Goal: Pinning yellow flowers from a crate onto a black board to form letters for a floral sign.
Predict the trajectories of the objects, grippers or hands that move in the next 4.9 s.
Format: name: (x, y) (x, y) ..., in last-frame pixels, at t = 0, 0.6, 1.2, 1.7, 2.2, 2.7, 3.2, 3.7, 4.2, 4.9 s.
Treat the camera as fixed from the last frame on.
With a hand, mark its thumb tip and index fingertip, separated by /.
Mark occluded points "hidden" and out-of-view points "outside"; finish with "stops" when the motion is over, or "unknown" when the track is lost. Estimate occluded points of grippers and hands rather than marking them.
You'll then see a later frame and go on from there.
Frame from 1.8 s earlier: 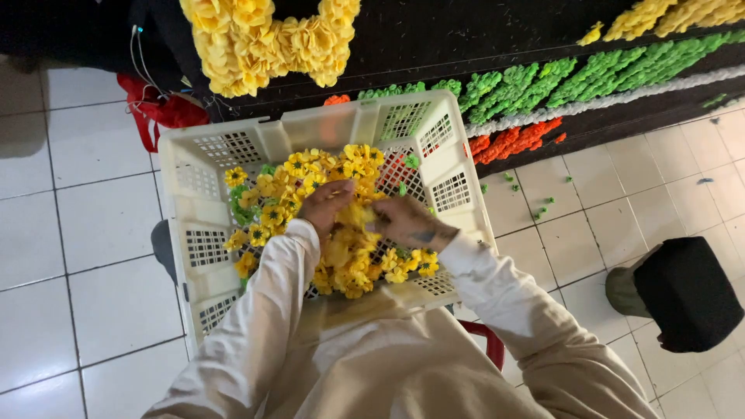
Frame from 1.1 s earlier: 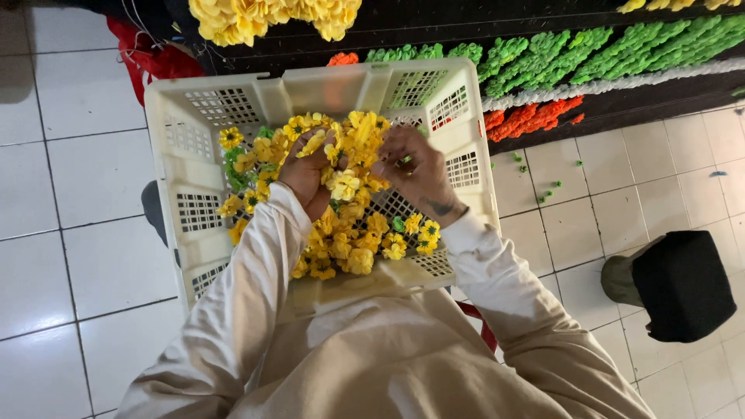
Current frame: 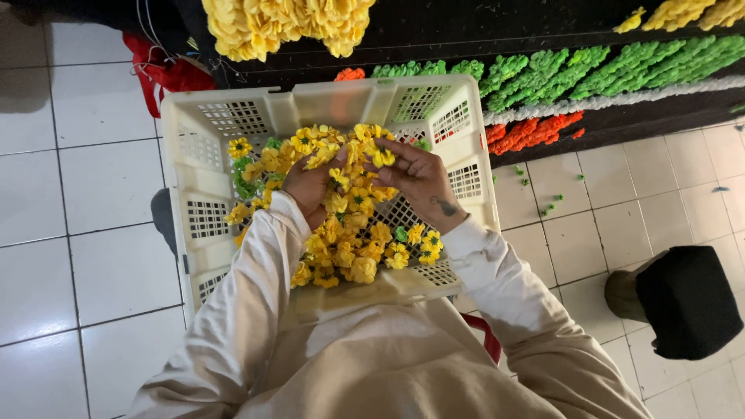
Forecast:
handful of yellow flowers: (332, 164) (326, 113) (323, 135) (322, 137) (362, 135) (355, 133) (340, 140) (331, 139) (332, 137) (335, 153)
yellow fabric flower: (383, 158) (371, 23) (366, 33) (402, 32) outside outside outside stops
yellow fabric flower: hidden hidden hidden hidden hidden hidden (373, 106) outside outside outside
left hand: (329, 153)/(342, 148) (332, 96)/(339, 87) (324, 118)/(302, 129) (323, 120)/(300, 132) (365, 97)/(379, 102) (361, 105)/(352, 113) (342, 105)/(361, 114) (347, 115)/(349, 117) (343, 106)/(349, 117) (350, 120)/(356, 138)
right hand: (378, 169)/(375, 145) (382, 23)/(379, 10) (378, 27)/outside (407, 29)/(409, 4) outside outside (373, 102)/(372, 96) outside outside (363, 140)/(363, 131)

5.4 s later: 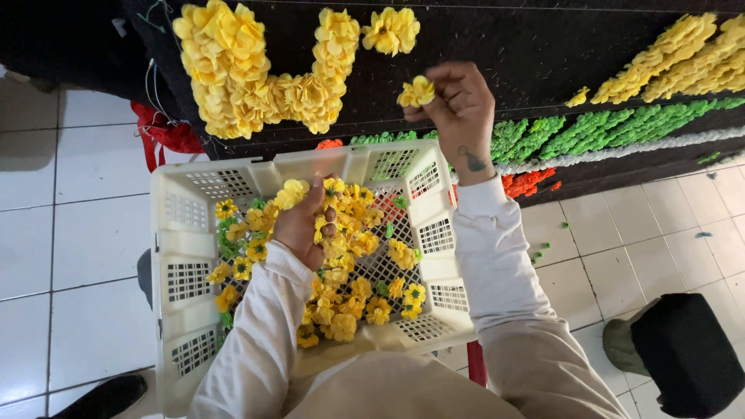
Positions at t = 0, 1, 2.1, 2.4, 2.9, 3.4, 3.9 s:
handful of yellow flowers: (310, 203) (312, 208) (332, 204) (317, 201) hidden hidden hidden
yellow fabric flower: (417, 93) (414, 25) (419, 31) (419, 31) (419, 31) (419, 31) hidden
yellow fabric flower: hidden hidden (445, 32) (438, 23) (430, 32) (430, 32) hidden
yellow fabric flower: hidden hidden hidden hidden (346, 183) (409, 79) (391, 59)
left hand: (320, 178)/(334, 175) (322, 175)/(335, 179) (335, 200)/(334, 185) (331, 193)/(321, 183) (306, 185)/(299, 170) (323, 192)/(309, 176) (327, 190)/(315, 173)
right hand: (421, 91)/(428, 74) (413, 28)/(430, 48) (440, 42)/(449, 32) (438, 33)/(443, 41) (344, 184)/(346, 169) (409, 78)/(408, 68) (399, 53)/(422, 60)

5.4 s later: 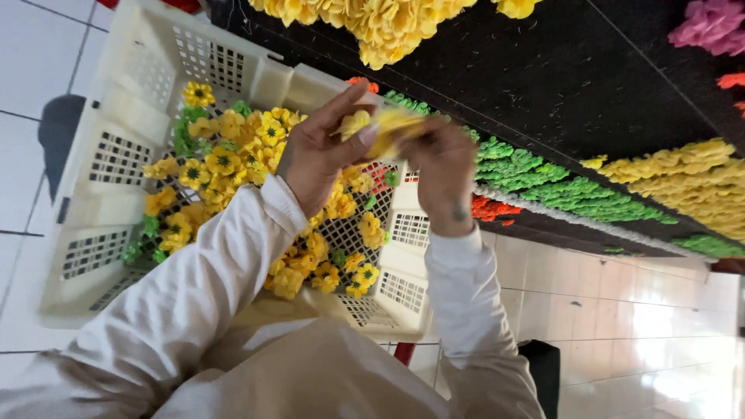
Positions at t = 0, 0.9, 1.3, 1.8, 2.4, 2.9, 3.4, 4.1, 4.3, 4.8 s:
small bunch of yellow flowers: (375, 128) (347, 124) (349, 147) (357, 131) (365, 144) (347, 143) (342, 147) (350, 139) (353, 135) (341, 145)
yellow fabric flower: hidden (385, 149) (376, 146) (423, 105) (419, 62) (416, 69) stops
yellow fabric flower: hidden hidden hidden hidden hidden (426, 113) (374, 143) (433, 68) (435, 53) (433, 60)
left hand: (372, 133)/(362, 85) (356, 123)/(350, 120) (373, 154)/(360, 141) (351, 129)/(353, 120) (365, 136)/(364, 136) (353, 136)/(355, 126) (373, 146)/(372, 139) (354, 136)/(351, 119) (358, 133)/(350, 117) (343, 152)/(345, 141)
right hand: (403, 150)/(404, 135) (385, 148)/(384, 138) (373, 159)/(374, 144) (431, 111)/(427, 94) (424, 60)/(445, 75) (414, 118)/(418, 103) (377, 149)/(383, 139) (445, 70)/(439, 64) (433, 58)/(459, 70) (454, 93)/(448, 82)

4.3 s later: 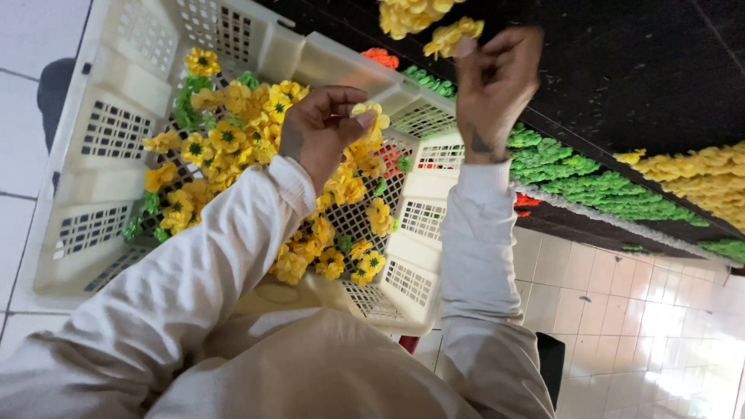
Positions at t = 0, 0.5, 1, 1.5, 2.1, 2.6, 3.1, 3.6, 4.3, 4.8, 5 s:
small bunch of yellow flowers: (369, 119) (355, 129) (357, 119) (377, 126) hidden hidden hidden hidden hidden hidden hidden
yellow fabric flower: hidden (465, 73) (488, 32) (474, 24) stops
yellow fabric flower: hidden hidden hidden hidden (500, 50) (490, 23) (503, 15) stops
yellow fabric flower: hidden hidden hidden hidden hidden (376, 132) (391, 137) (500, 41) (496, 30) hidden hidden
yellow fabric flower: hidden hidden hidden hidden hidden hidden hidden (383, 132) (423, 112) (515, 41) hidden
left hand: (374, 117)/(367, 99) (357, 136)/(360, 125) (370, 119)/(365, 105) (378, 132)/(376, 114) (336, 184)/(343, 176) (373, 143)/(363, 148) (386, 142)/(373, 142) (380, 126)/(382, 117) (383, 132)/(385, 115) (359, 100)/(358, 110) (376, 122)/(375, 122)
right hand: (464, 37)/(491, 51) (483, 77)/(478, 65) (488, 29)/(504, 38) (473, 25)/(498, 48) (489, 49)/(498, 37) (484, 32)/(494, 35) (402, 130)/(406, 117) (500, 45)/(508, 32) (436, 107)/(438, 102) (501, 64)/(528, 37) (478, 76)/(490, 55)

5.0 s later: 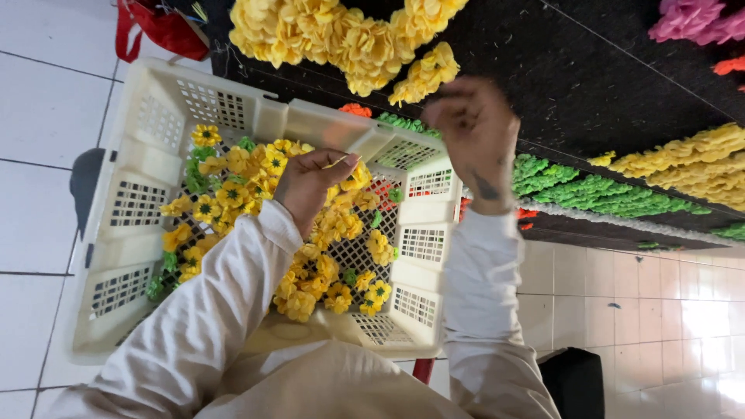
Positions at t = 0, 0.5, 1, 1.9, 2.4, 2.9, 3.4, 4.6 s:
yellow fabric flower: (406, 92) (406, 92) (408, 125) (404, 87) (404, 93) stops
yellow fabric flower: hidden hidden hidden hidden (422, 119) (419, 83) stops
yellow fabric flower: hidden hidden hidden hidden hidden hidden (409, 135) (443, 70)
left hand: (358, 160)/(357, 160) (358, 150)/(358, 137) (352, 153)/(347, 162) (358, 155)/(347, 164) (348, 152)/(347, 154) stops
right hand: (438, 108)/(444, 91) (382, 147)/(368, 138) (429, 125)/(412, 117) (405, 90)/(427, 98) (424, 115)/(424, 110) (423, 82)/(435, 87) (412, 135)/(420, 125) (446, 111)/(442, 103)

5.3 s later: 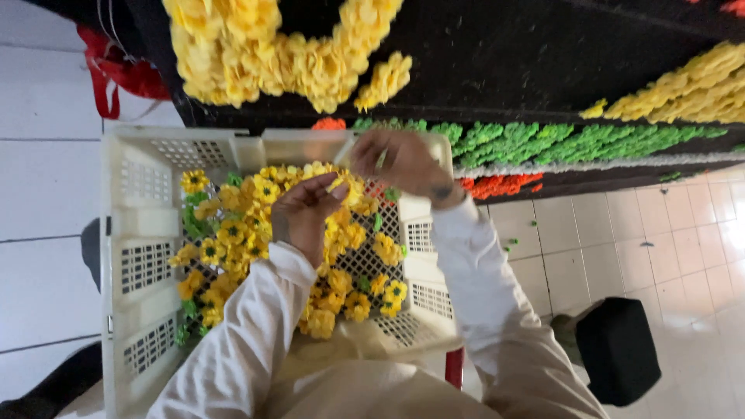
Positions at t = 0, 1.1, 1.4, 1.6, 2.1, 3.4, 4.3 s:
yellow fabric flower: hidden (359, 186) (362, 178) (384, 144) (429, 93) (424, 56) (424, 56)
yellow fabric flower: hidden hidden hidden hidden hidden (443, 76) (434, 46)
left hand: (344, 189)/(333, 176) (348, 187)/(348, 183) (341, 187)/(346, 177) (332, 189)/(337, 185) (336, 194)/(332, 189) (329, 257)/(333, 250) (359, 205)/(347, 182)
right hand: (355, 170)/(351, 155) (354, 198)/(353, 173) (369, 175)/(371, 158) (391, 156)/(389, 132) (432, 88)/(434, 81) (453, 65)/(452, 58) (362, 186)/(362, 183)

